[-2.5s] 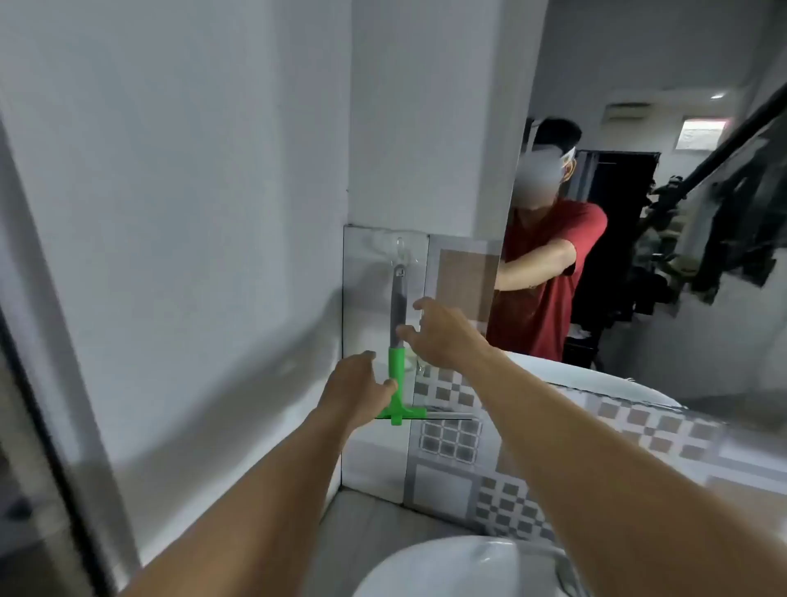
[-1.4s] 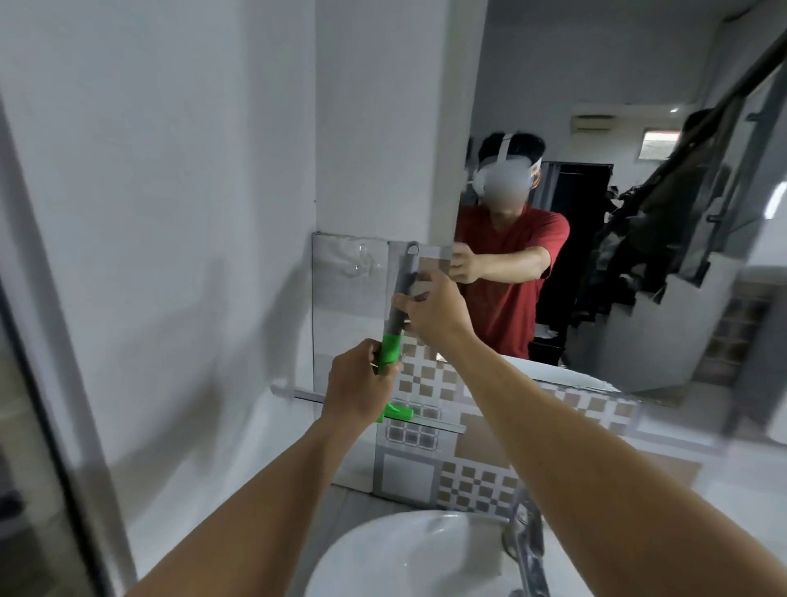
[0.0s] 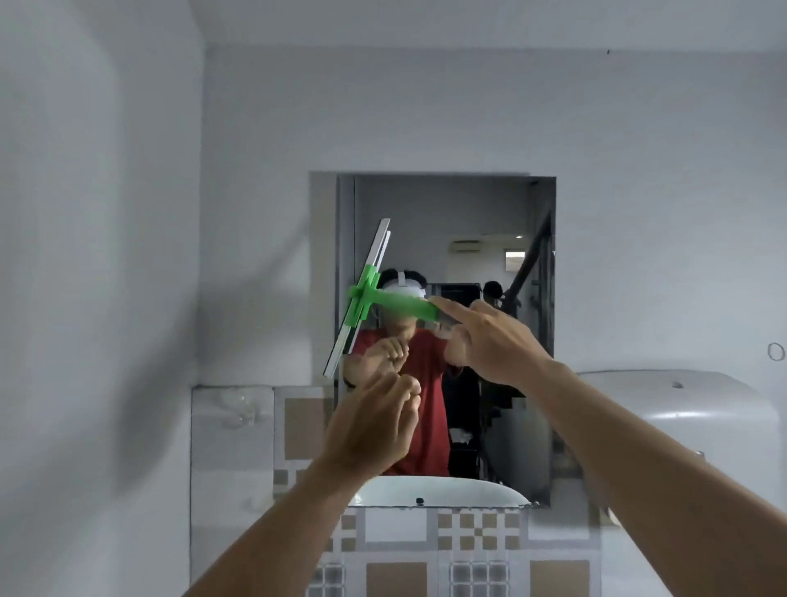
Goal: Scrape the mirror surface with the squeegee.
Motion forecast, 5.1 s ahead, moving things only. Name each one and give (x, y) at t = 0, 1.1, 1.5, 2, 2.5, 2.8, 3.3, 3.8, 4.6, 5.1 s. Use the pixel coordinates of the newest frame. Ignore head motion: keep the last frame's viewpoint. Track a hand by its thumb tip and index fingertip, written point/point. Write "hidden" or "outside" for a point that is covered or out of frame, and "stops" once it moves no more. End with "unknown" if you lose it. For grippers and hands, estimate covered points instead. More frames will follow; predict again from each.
green and gray squeegee: (396, 302) (378, 251) (424, 248) (497, 257) (489, 309) (442, 322) (409, 327) (474, 326) (503, 388) (427, 401)
left hand: (413, 397)/(414, 394) (373, 403)/(390, 352) (372, 406)/(388, 353) (372, 408)/(387, 357) (364, 431)/(372, 381) (358, 430)/(370, 379) (352, 432)/(361, 382) (362, 384)/(363, 360) (367, 319)/(384, 278) (360, 310)/(381, 278)
right hand: (458, 320)/(433, 286) (433, 257)/(394, 225) (475, 263)/(449, 228) (536, 298)/(529, 254) (478, 354)/(506, 312) (417, 355)/(455, 325) (435, 382)/(433, 327) (535, 364)/(498, 312) (494, 440)/(519, 395) (402, 448)/(439, 408)

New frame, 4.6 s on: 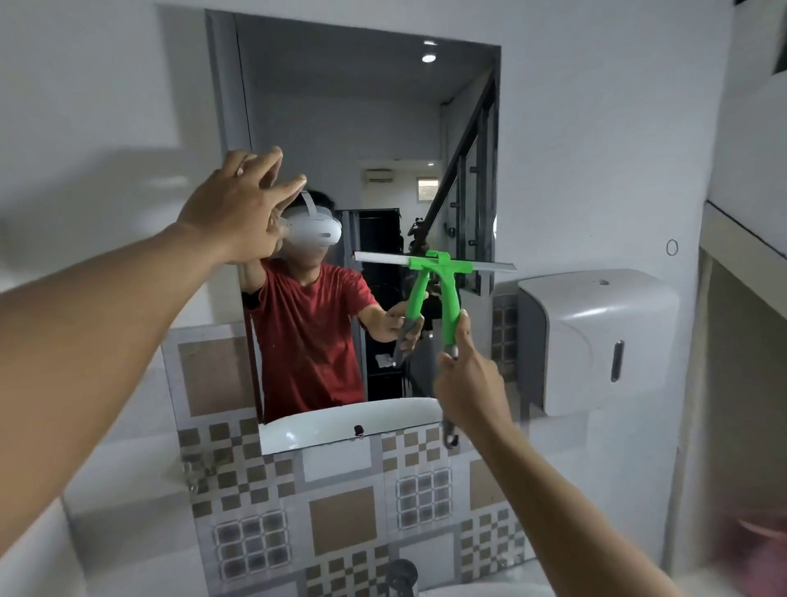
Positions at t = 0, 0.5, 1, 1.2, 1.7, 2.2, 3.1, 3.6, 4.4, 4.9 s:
green and gray squeegee: (450, 300) (366, 325) (365, 334) (400, 336) (454, 361) (440, 417) (324, 460) (340, 476) (348, 516) (389, 473)
left hand: (279, 231)/(297, 176) (269, 220)/(293, 175) (266, 222)/(292, 175) (269, 228)/(291, 177) (297, 267)/(306, 210) (297, 269)/(303, 216) (294, 276)/(299, 225) (296, 303)/(288, 265) (296, 313)/(289, 278) (383, 474)/(403, 448)
right hand: (443, 357)/(466, 307) (340, 381)/(380, 331) (430, 381)/(392, 330) (465, 359)/(423, 319) (480, 416)/(479, 361) (429, 475)/(454, 424) (302, 529)/(341, 472) (349, 554)/(364, 484) (362, 562)/(368, 552) (438, 465)/(447, 482)

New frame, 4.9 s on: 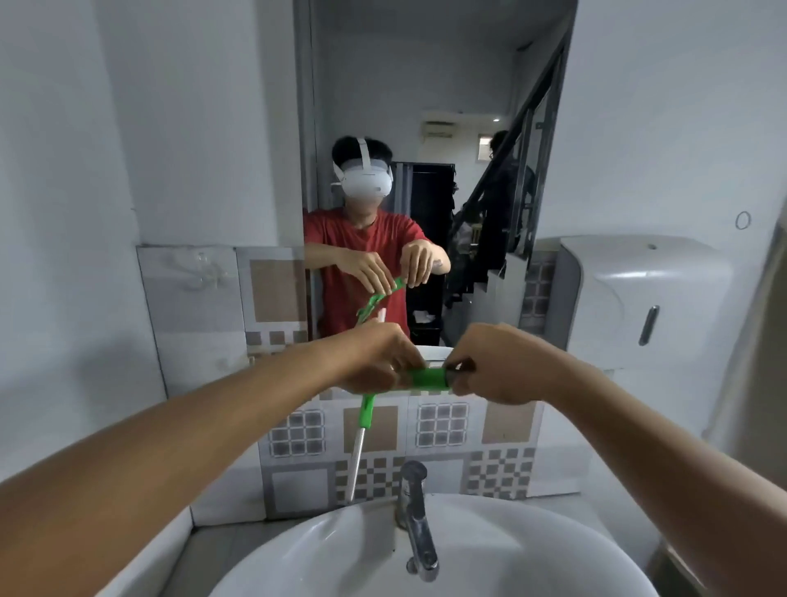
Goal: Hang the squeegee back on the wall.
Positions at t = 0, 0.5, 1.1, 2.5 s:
green and gray squeegee: (412, 378) (399, 340) (360, 382) (222, 385)
left hand: (407, 379)/(427, 364) (414, 345)/(420, 331) (369, 367)/(363, 348) (222, 359)/(206, 318)
right hand: (453, 375)/(459, 390) (445, 315)/(442, 296) (375, 301)/(403, 223) (216, 327)/(217, 275)

